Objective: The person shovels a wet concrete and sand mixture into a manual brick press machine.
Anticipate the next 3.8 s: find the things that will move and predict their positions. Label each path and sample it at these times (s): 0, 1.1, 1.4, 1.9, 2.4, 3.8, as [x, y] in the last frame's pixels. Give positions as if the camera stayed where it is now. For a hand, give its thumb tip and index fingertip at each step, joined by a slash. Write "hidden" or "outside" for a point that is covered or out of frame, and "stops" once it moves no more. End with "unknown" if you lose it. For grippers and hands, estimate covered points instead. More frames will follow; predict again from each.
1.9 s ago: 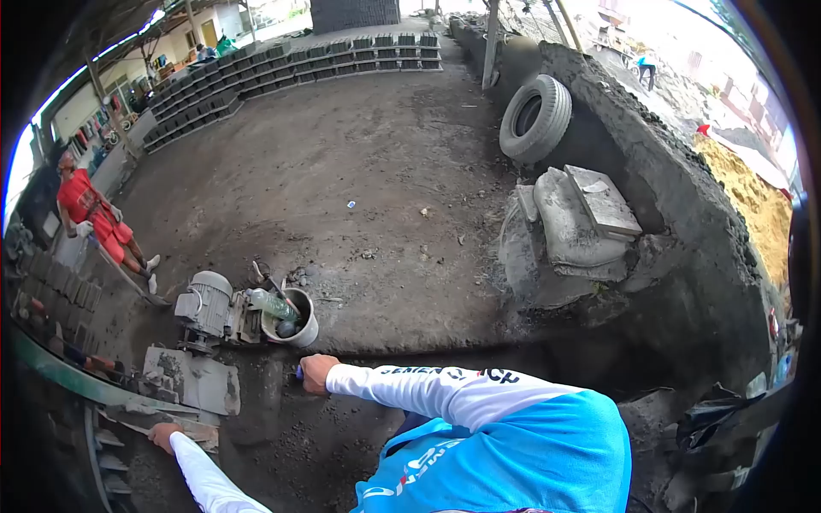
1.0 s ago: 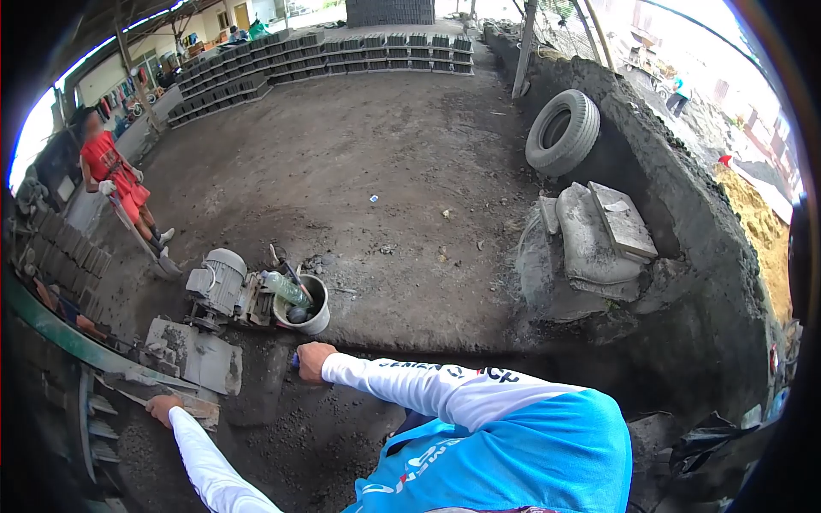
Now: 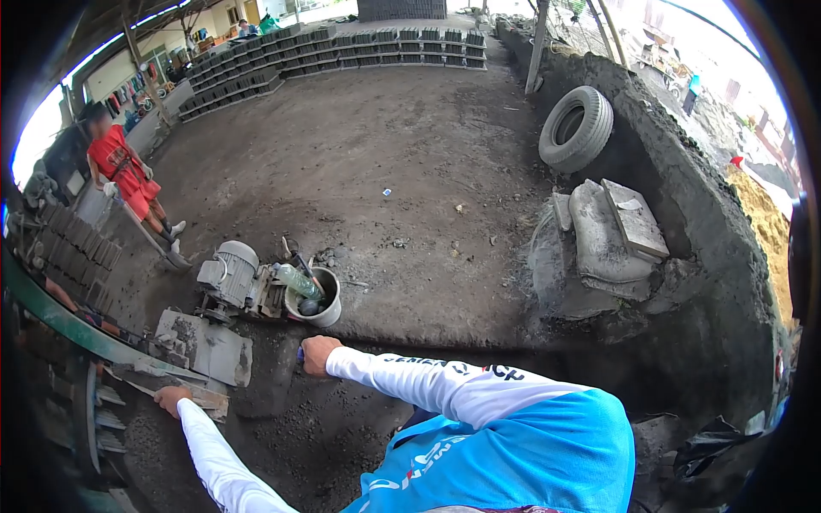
shovel with wooden shaft and blue D-grip: [300, 355] [300, 358] [297, 359] [292, 358] [289, 360] [283, 366]
right hand: [314, 362]/[313, 358] [315, 364]/[314, 360] [312, 364]/[312, 360] [306, 361]/[308, 358] [302, 363]/[303, 360] [299, 369]/[300, 366]

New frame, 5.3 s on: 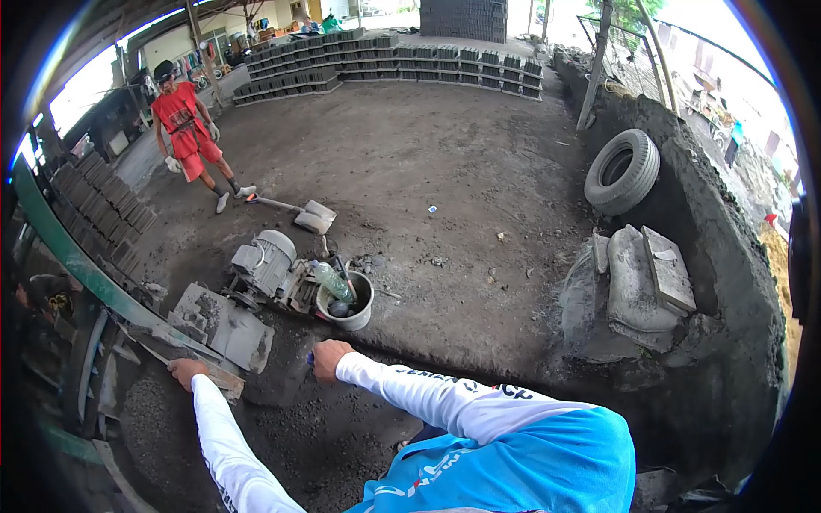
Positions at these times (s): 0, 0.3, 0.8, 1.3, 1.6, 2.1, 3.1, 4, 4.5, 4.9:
shovel with wooden shaft and blue D-grip: [310, 359] [310, 358] [313, 357] [316, 357] [309, 371] [319, 393] [415, 471] [313, 458] [303, 452] [242, 445]
left hand: [189, 363]/[168, 368] [193, 362]/[168, 368] [194, 354]/[171, 370] outside outside [371, 495]/[373, 497] [389, 460]/[406, 448] [327, 447]/[333, 455] [251, 425]/[257, 433] [208, 419]/[211, 424]
right hand: [325, 366]/[326, 362] [322, 363]/[325, 361] [325, 362]/[326, 357] [312, 343]/[313, 343] [300, 348]/[297, 348] [317, 382]/[319, 372] [481, 440]/[470, 422] [487, 377]/[484, 380] [488, 385]/[488, 390] [389, 420]/[392, 426]

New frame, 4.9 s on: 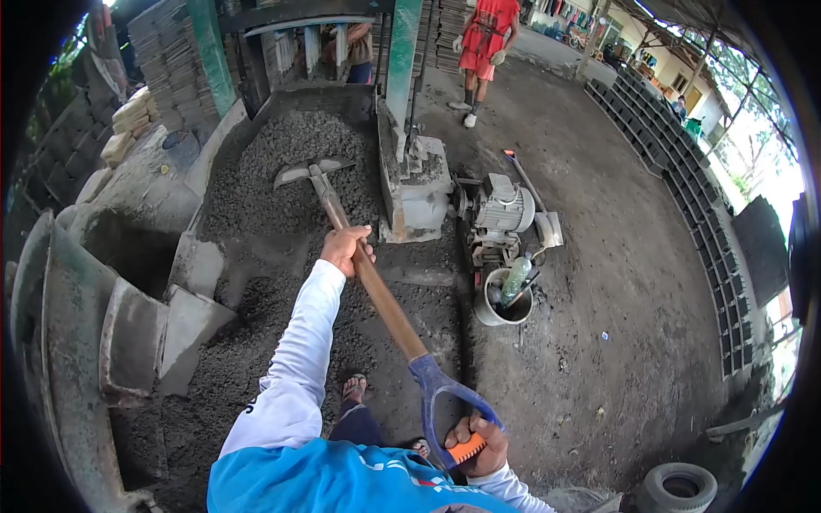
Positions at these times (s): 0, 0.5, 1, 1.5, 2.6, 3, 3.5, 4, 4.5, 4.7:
shovel with wooden shaft and blue D-grip: [372, 282] [358, 227] [386, 334] [406, 394] [374, 328] [347, 252] [400, 273] [500, 398] [475, 382] [451, 377]
left hand: [368, 228]/[363, 233] [355, 176]/[351, 178] [423, 368]/[406, 363] [423, 374]/[410, 372] [357, 285]/[379, 305] [332, 188]/[347, 209] [336, 192]/[363, 212] [463, 347]/[481, 358] [441, 315]/[462, 325] [426, 312]/[446, 326]
right hand: [480, 424]/[473, 428] [467, 358]/[452, 361] [486, 493]/[482, 493] outside [459, 479]/[453, 475] [408, 372]/[405, 369] [596, 429]/[598, 422] unknown

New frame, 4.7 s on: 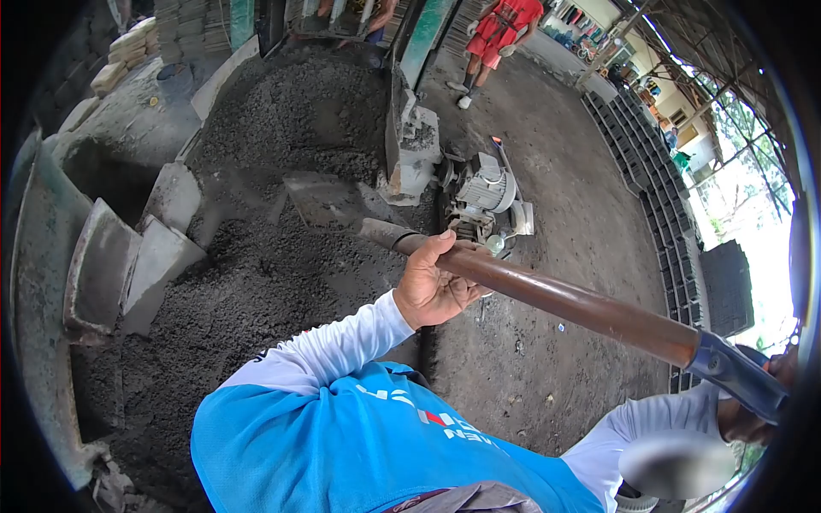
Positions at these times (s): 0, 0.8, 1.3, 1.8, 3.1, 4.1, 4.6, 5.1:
shovel with wooden shaft and blue D-grip: [494, 273] [472, 178] [383, 97] [364, 146] [342, 98] [384, 330] [382, 457] [341, 443]
left hand: [450, 235]/[470, 247] [416, 142]/[436, 156] [352, 120]/[380, 122] [326, 112]/[323, 118] [301, 107]/[318, 113] [326, 350]/[334, 352] [354, 456]/[358, 456] [331, 457]/[343, 431]

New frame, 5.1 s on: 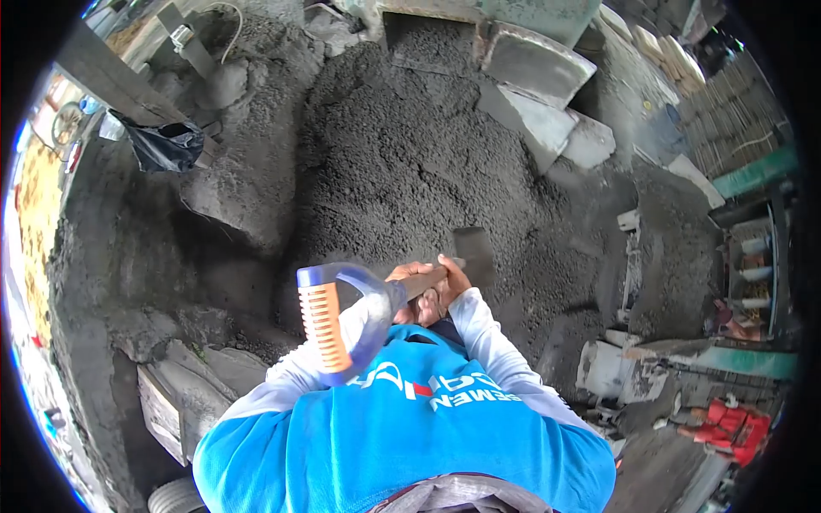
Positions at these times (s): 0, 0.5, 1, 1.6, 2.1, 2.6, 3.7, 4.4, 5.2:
shovel with wooden shaft and blue D-grip: [423, 281] [443, 250] [367, 261] [363, 246] [417, 244] [546, 168] [356, 269] [495, 171] [493, 226]
left hand: [424, 266]/[450, 285] [350, 273]/[353, 271] [271, 323]/[283, 333] [286, 284]/[295, 296] [308, 290]/[321, 307] [422, 231]/[412, 206] [294, 331]/[305, 338] [339, 178]/[353, 199] [349, 235]/[354, 252]
right hand: [444, 256]/[435, 263] [482, 225]/[483, 227] [384, 234]/[383, 237] [371, 225]/[370, 234] [432, 216]/[433, 225] [604, 159]/[593, 162] [354, 260]/[356, 266] [518, 153]/[516, 160] [543, 201]/[540, 209]

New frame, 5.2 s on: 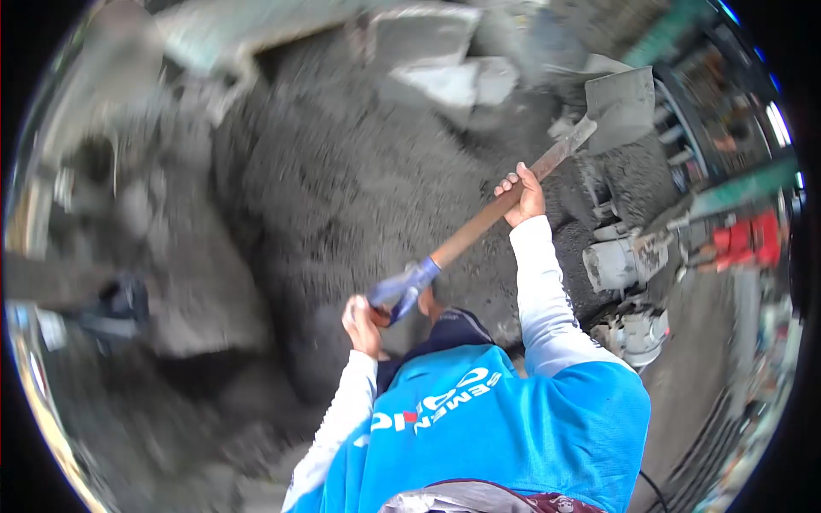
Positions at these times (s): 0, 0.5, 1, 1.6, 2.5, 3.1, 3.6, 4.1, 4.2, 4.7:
shovel with wooden shaft and blue D-grip: [494, 213] [380, 396] [398, 351] [459, 269] [590, 259] [482, 308] [501, 248] [516, 216] [514, 217] [511, 239]
left hand: [360, 299]/[373, 311] [356, 498]/[364, 497] [369, 415]/[383, 420] [367, 373]/[388, 375] [461, 387]/[444, 369] [502, 428]/[477, 401] [525, 258]/[505, 254] [516, 201]/[506, 215] [514, 203]/[507, 219] [386, 263]/[379, 250]
right hand: [522, 165]/[521, 172] [369, 408]/[371, 411] [390, 333]/[394, 336] [457, 237]/[461, 240] [628, 222]/[616, 217] [462, 267]/[452, 270] [491, 241]/[478, 246] [518, 219]/[519, 204] [512, 216]/[513, 205] [530, 219]/[529, 209]

